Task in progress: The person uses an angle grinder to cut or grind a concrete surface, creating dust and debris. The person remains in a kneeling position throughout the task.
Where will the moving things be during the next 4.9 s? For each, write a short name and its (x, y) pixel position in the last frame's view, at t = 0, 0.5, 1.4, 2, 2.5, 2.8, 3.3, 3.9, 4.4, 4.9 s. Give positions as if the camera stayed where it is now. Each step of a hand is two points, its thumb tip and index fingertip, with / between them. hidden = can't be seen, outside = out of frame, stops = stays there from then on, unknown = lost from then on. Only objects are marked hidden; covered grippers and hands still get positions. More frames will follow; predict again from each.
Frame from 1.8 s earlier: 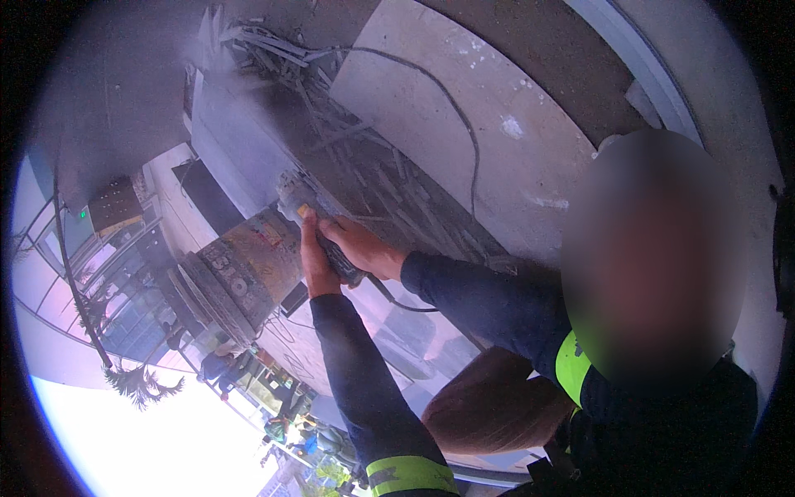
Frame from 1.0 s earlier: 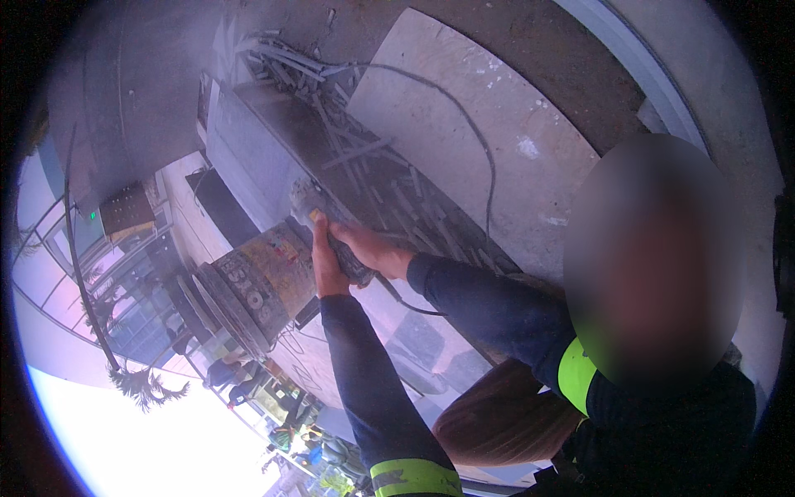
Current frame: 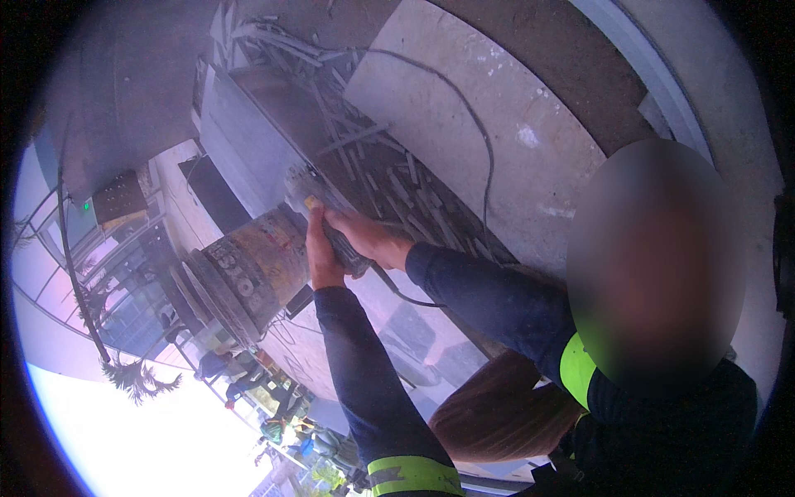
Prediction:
corded angle grinder: (324, 219) (322, 223) (326, 222) (324, 223) (327, 224) (331, 231) (326, 224) (331, 230) (337, 238) (333, 237)
left hand: (313, 204)/(333, 203) (314, 207)/(332, 206) (316, 208)/(334, 207) (315, 208)/(333, 208) (316, 211)/(336, 212) (319, 216)/(337, 215) (316, 210)/(334, 210) (320, 215)/(340, 215) (323, 225)/(343, 222) (319, 223)/(338, 220)
right hand: (330, 208)/(322, 217) (330, 215)/(324, 226) (333, 213)/(324, 225) (330, 214)/(323, 228) (333, 217)/(326, 233) (339, 223)/(330, 234) (332, 216)/(326, 227) (338, 222)/(330, 236) (344, 232)/(337, 241) (340, 230)/(332, 240)

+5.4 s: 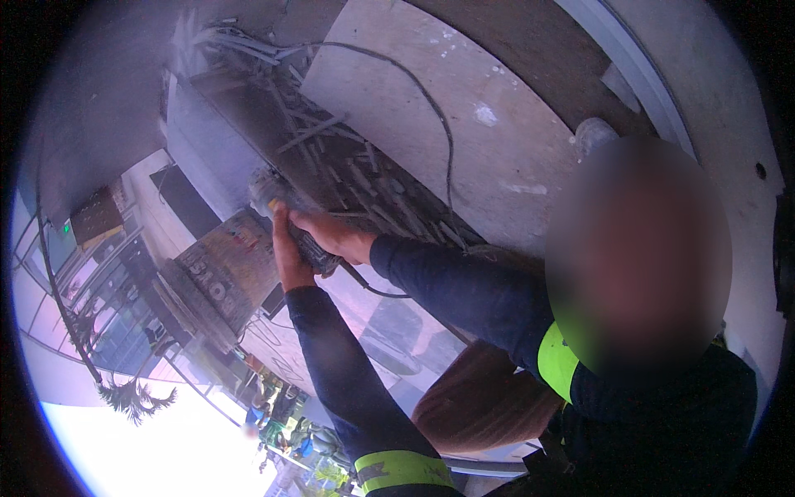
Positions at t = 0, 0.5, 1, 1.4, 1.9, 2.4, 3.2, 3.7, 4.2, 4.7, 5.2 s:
corded angle grinder: (291, 219) (295, 227) (305, 233) (295, 227) (293, 221) (301, 231) (299, 225) (299, 226) (306, 232) (307, 242) (301, 228)
left hand: (277, 203)/(298, 201) (282, 210)/(302, 210) (291, 219)/(311, 216) (282, 212)/(301, 206) (279, 204)/(299, 202) (288, 213)/(309, 211) (286, 211)/(303, 208) (287, 209)/(306, 207) (292, 218)/(311, 213) (294, 227)/(315, 222) (286, 212)/(306, 210)
right hand: (295, 208)/(288, 224) (298, 215)/(293, 229) (311, 226)/(304, 238) (300, 215)/(296, 229) (295, 209)/(292, 227) (305, 220)/(301, 234) (303, 216)/(299, 232) (301, 215)/(299, 237) (311, 224)/(307, 241) (315, 232)/(309, 246) (305, 218)/(300, 231)

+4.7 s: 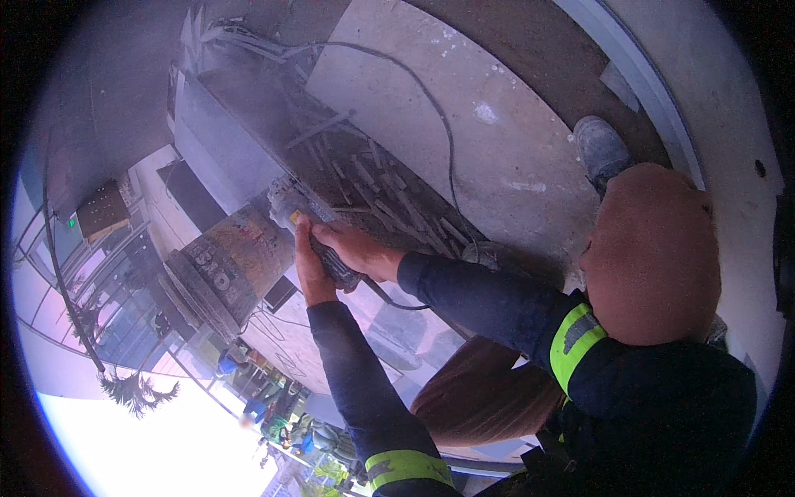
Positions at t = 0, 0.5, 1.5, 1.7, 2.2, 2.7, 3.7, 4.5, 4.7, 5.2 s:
corded angle grinder: (312, 232) (306, 219) (317, 229) (318, 235) (309, 227) (306, 218) (320, 235) (310, 219) (310, 220) (318, 233)
left hand: (300, 217)/(320, 214) (292, 203)/(312, 202) (303, 215)/(324, 211) (305, 221)/(326, 218) (298, 213)/(319, 209) (294, 205)/(313, 200) (306, 221)/(327, 218) (298, 205)/(317, 202) (298, 206)/(318, 204) (303, 219)/(324, 217)
right hand: (319, 222)/(313, 236) (310, 208)/(305, 221) (322, 221)/(318, 240) (325, 225)/(320, 244) (315, 219)/(311, 233) (309, 208)/(305, 223) (327, 227)/(323, 245) (312, 211)/(307, 231) (314, 211)/(310, 232) (323, 225)/(318, 243)

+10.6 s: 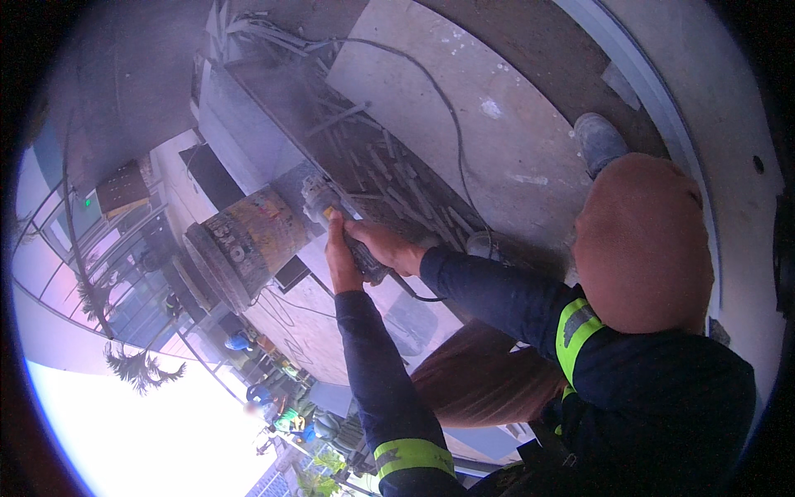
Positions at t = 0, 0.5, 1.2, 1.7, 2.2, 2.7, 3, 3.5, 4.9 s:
left hand: (331, 215)/(351, 216) (322, 204)/(342, 205) (324, 205)/(344, 206) (331, 214)/(352, 214) (328, 212)/(348, 213) (323, 203)/(342, 202) (323, 202)/(341, 198) (327, 199)/(341, 197) (337, 211)/(353, 206)
right hand: (348, 219)/(342, 236) (336, 209)/(332, 231) (340, 207)/(332, 224) (348, 218)/(343, 238) (344, 218)/(340, 237) (338, 212)/(342, 215) (337, 223)/(345, 214) (341, 223)/(347, 207) (364, 285)/(367, 219)

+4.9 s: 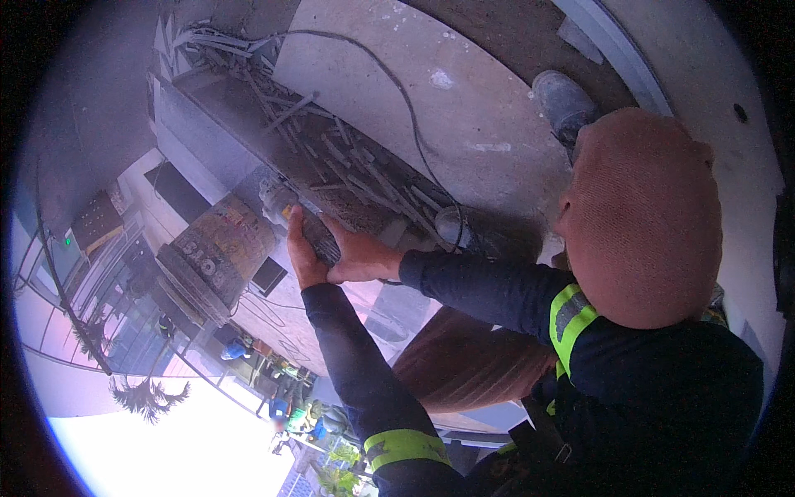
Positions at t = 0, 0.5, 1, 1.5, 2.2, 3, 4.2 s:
corded angle grinder: (301, 221) (305, 221) (304, 210) (300, 206) (319, 211) (303, 224) (295, 210)
right hand: (332, 278)/(327, 211) (339, 282)/(334, 221) (339, 260)/(328, 196) (333, 256)/(320, 197) (345, 263)/(331, 206) (341, 280)/(334, 219) (325, 268)/(322, 209)

